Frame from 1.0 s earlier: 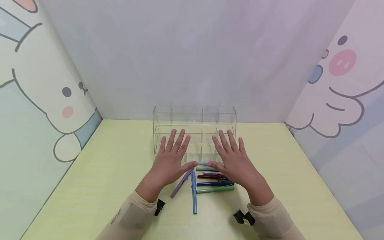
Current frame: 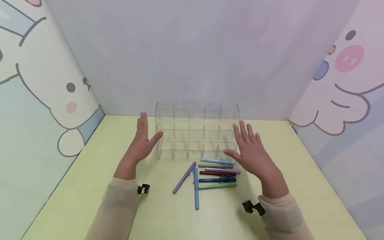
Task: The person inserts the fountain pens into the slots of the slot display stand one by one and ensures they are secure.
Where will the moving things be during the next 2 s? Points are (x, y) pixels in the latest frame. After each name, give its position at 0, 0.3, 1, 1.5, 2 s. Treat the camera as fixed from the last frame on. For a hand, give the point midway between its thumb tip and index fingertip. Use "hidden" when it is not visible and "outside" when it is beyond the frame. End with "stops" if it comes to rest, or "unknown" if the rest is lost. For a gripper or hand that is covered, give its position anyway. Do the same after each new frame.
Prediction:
left hand: (151, 123) (152, 127) (161, 133) stops
right hand: (231, 139) (240, 144) (237, 174) (238, 173) (239, 169)

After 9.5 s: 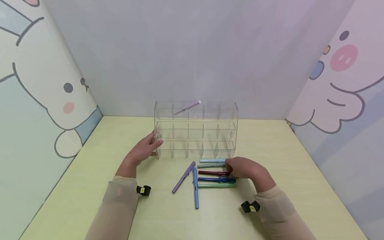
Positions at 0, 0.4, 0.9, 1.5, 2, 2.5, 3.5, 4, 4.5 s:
dark red fountain pen: (215, 173) (215, 168) (213, 162) (215, 151) (225, 148) (233, 134) (215, 103) (211, 105) (205, 107)
right hand: (230, 178) (229, 170) (222, 158) (227, 149) (237, 137) (250, 125) (228, 92) (223, 96) (218, 100)

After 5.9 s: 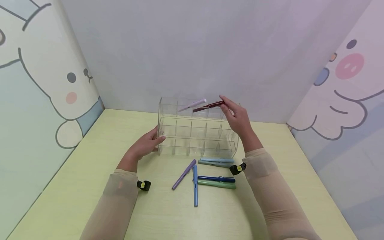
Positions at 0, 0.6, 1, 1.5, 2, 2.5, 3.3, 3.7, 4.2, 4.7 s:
dark blue fountain pen: (217, 179) (217, 179) (217, 179) (217, 179) (217, 179) (217, 179) (218, 176) (219, 173) (218, 169) (219, 161)
right hand: (222, 100) (248, 106) (251, 124) (237, 148) (228, 183) (228, 184) (228, 181) (228, 180) (230, 174) (224, 160)

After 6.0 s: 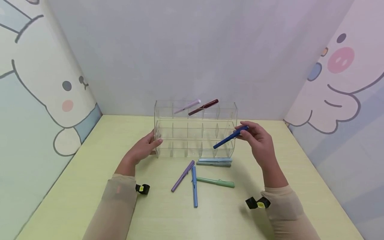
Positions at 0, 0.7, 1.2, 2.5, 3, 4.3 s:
dark blue fountain pen: hidden (244, 105) (227, 106) (219, 108) stops

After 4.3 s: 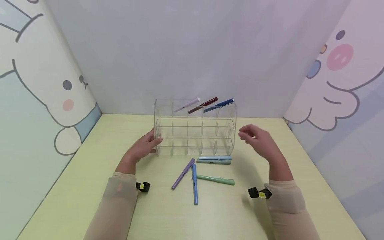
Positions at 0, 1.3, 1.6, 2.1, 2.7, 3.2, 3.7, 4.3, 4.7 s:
mint green fountain pen: (216, 179) (215, 178) (214, 171) (219, 155) (223, 138) (224, 133) (215, 117) (199, 119) (194, 122)
right hand: (240, 133) (226, 180) (223, 172) (224, 152) (231, 132) (237, 123) (227, 110) (209, 112) (204, 115)

